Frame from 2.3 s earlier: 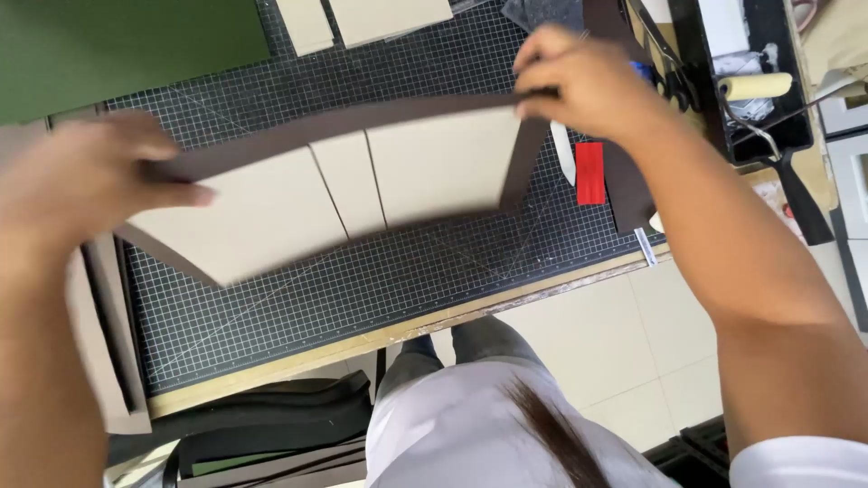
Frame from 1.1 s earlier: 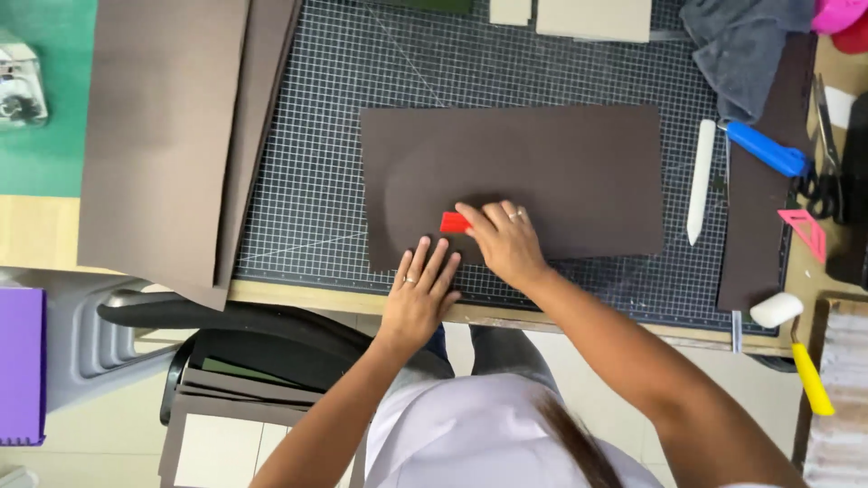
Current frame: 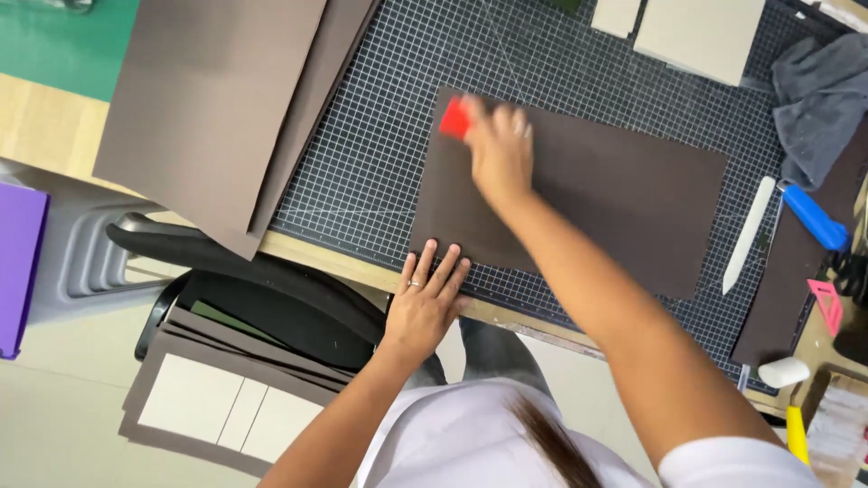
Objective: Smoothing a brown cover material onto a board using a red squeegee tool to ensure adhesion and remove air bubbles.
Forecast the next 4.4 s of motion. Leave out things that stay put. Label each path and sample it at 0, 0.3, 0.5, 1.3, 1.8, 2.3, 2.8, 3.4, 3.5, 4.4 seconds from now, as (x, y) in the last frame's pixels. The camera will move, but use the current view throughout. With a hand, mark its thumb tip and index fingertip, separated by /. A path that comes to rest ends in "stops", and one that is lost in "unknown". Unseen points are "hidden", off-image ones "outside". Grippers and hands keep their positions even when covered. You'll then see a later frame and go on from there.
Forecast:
red squeegee: (461, 121) (444, 216) (458, 158) (552, 222) (574, 240) (568, 249) (604, 251) (624, 258) (631, 228) (674, 282)
left hand: (468, 303)/(469, 260) (463, 300)/(464, 261) (462, 300)/(465, 260) (520, 315)/(531, 278) (547, 315)/(558, 279) (542, 320)/(555, 284) (565, 324)/(576, 287) (597, 319)/(588, 284) (599, 320)/(592, 286) (627, 328)/(634, 290)
right hand: (464, 134)/(466, 97) (451, 225)/(443, 198) (462, 171)/(461, 140) (556, 231)/(554, 206) (579, 246)/(573, 226) (572, 255)/(565, 235) (610, 259)/(602, 237) (629, 258)/(623, 245) (632, 231)/(631, 211) (677, 288)/(672, 268)

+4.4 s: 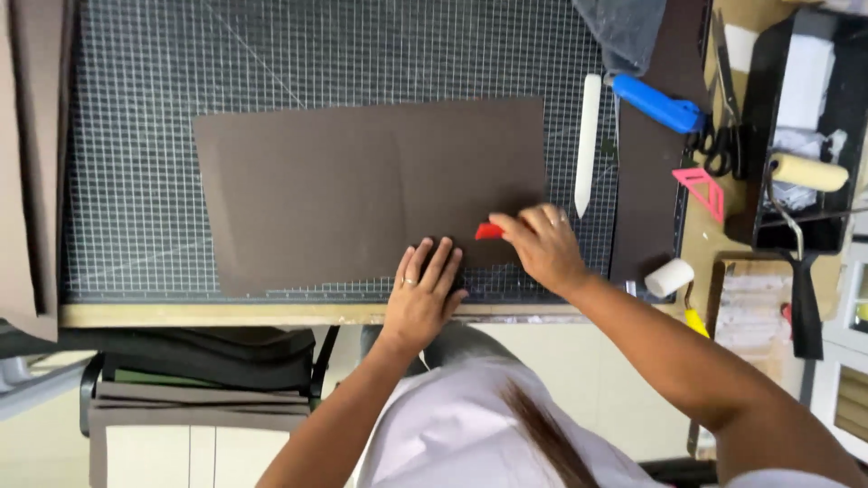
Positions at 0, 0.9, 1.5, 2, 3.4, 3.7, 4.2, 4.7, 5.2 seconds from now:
red squeegee: (495, 230) (542, 220) (538, 207) (530, 141) (549, 276) (540, 241) (500, 98) (430, 120) (404, 188)
left hand: (467, 291)/(459, 250) (485, 211)/(482, 169) (490, 195)/(484, 147) (491, 197)/(484, 147) (492, 215)/(485, 169) (476, 312)/(478, 267) (466, 316)/(467, 274) (436, 311)/(426, 272) (423, 314)/(418, 274)
right hand: (505, 235)/(491, 216) (536, 228)/(561, 202) (529, 217)/(560, 192) (523, 152)/(550, 124) (545, 278)/(550, 276) (531, 249)/(541, 218) (505, 110)/(503, 80) (442, 134)/(433, 106) (416, 200)/(407, 174)

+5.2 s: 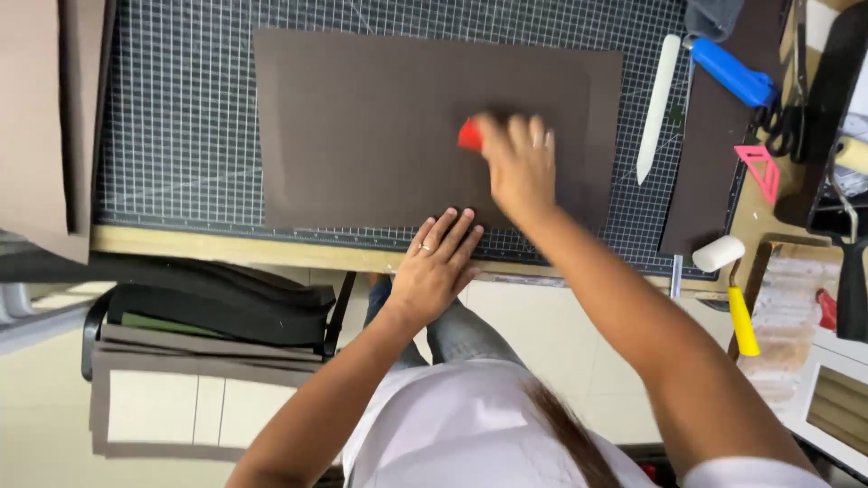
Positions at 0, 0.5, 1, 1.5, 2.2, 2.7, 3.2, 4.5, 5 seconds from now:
red squeegee: (475, 134) (475, 57) (431, 118) (415, 190) (384, 39) (340, 143) (281, 184) (558, 178) (333, 172)
left hand: (479, 269)/(481, 226) (444, 267)/(440, 221) (436, 269)/(432, 222) (436, 271)/(432, 223) (400, 269)/(389, 226) (361, 265)/(343, 222) (344, 262)/(323, 223) (338, 262)/(321, 215) (308, 259)/(299, 224)
right hand: (485, 149)/(482, 119) (477, 74)/(483, 38) (441, 132)/(438, 100) (422, 197)/(414, 175) (400, 59)/(390, 20) (353, 156)/(344, 125) (293, 194)/(273, 170) (554, 189)/(580, 161) (336, 190)/(336, 155)

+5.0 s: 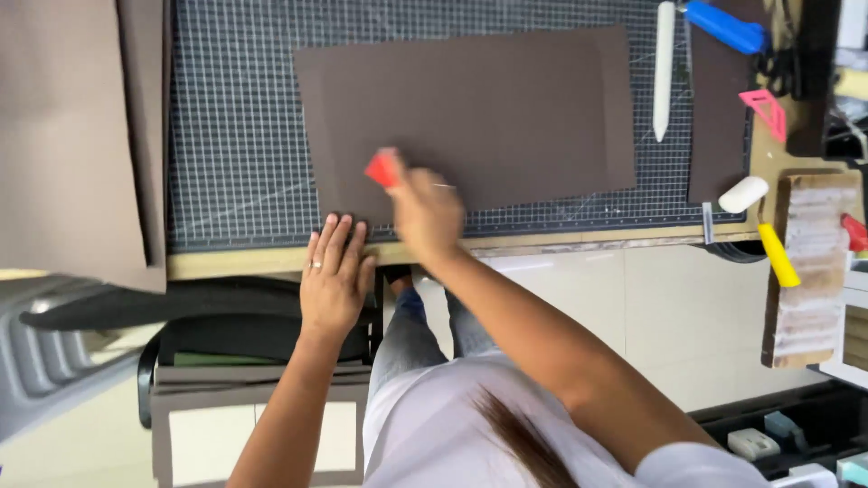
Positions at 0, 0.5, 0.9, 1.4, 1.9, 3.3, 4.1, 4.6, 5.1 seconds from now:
brown book cover with boards: (469, 130) (469, 130) (474, 129) (447, 105) (439, 104) stops
red squeegee: (387, 171) (359, 192) (650, 152) (601, 108) (476, 38) (408, 23) (475, 82) (516, 97) (583, 129)
left hand: (375, 256)/(364, 224) (376, 256)/(366, 227) (389, 227)/(364, 194) (400, 87)/(355, 36) (456, 87)/(411, 44) (560, 169)/(528, 122) (562, 168)/(532, 123) (591, 194)/(565, 148) (612, 227)/(595, 175)
right hand: (389, 188)/(389, 154) (361, 212)/(360, 178) (641, 160)/(669, 136) (609, 117)/(594, 85) (482, 24)/(467, 30) (416, 20)/(393, 10) (481, 78)/(464, 83) (524, 91)/(504, 98) (591, 122)/(571, 132)

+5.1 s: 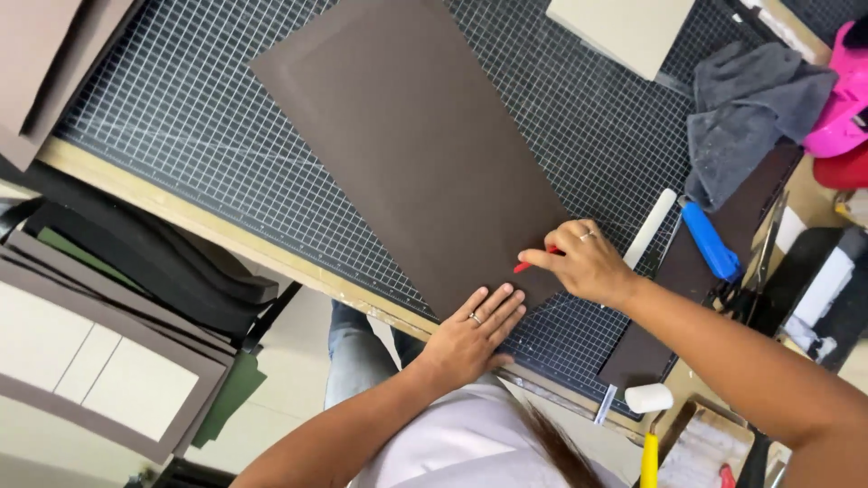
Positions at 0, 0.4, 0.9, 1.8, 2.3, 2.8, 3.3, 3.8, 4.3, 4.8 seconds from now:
red squeegee: (534, 260) (521, 240) (595, 213) (561, 210) (479, 97) (510, 145) outside (417, 20) (502, 174) (530, 262)
left hand: (513, 364)/(524, 307) (507, 387)/(525, 336) (504, 315)/(514, 277) (475, 217)/(457, 152) (468, 214)/(456, 150) (401, 98)/(369, 33) (394, 96)/(365, 31) (395, 102)/(374, 38) (402, 100)/(379, 33) (379, 92)/(347, 31)
right hand: (545, 258)/(522, 257) (530, 242)/(514, 233) (592, 222)/(601, 193) (560, 222)/(569, 194) (479, 110)/(486, 74) (507, 153)/(519, 120) outside (415, 35)/outside (501, 183)/(520, 152) (539, 263)/(527, 248)

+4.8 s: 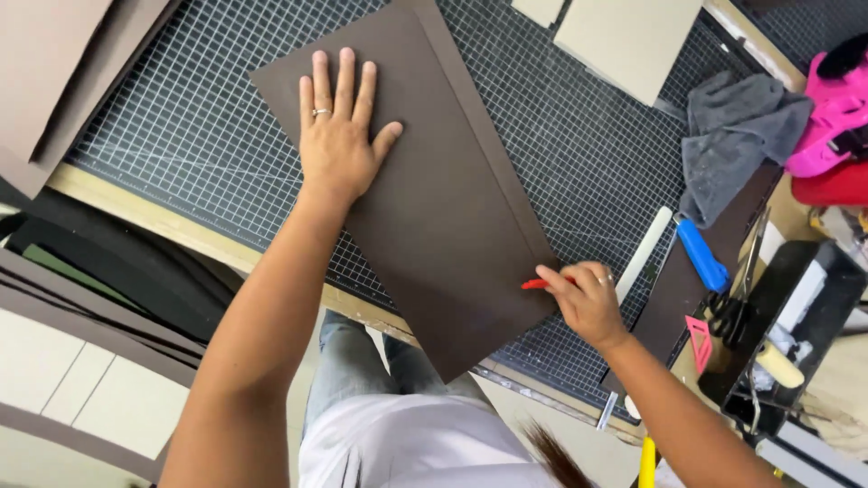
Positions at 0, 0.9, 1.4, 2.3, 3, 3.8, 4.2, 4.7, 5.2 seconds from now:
brown book cover with boards: (420, 183) (410, 176) (411, 187) (411, 187) (398, 189) (408, 186) stops
red squeegee: (542, 282) (440, 94) outside (259, 63) (280, 90) (286, 90) (333, 102) (412, 56) (304, 108)
left hand: (402, 123)/(370, 64) (443, 184)/(446, 139) (417, 156)/(402, 94) (411, 154)/(401, 115) (334, 212)/(329, 161) (314, 221)/(317, 177) (312, 217)/(318, 172) (310, 219)/(315, 179) (307, 215)/(313, 182)
right hand: (551, 283)/(541, 269) (451, 101)/(430, 73) outside (267, 58)/(241, 48) (289, 108)/(279, 65) (295, 116)/(288, 65) (335, 124)/(338, 82) (412, 76)/(427, 32) (305, 129)/(307, 86)

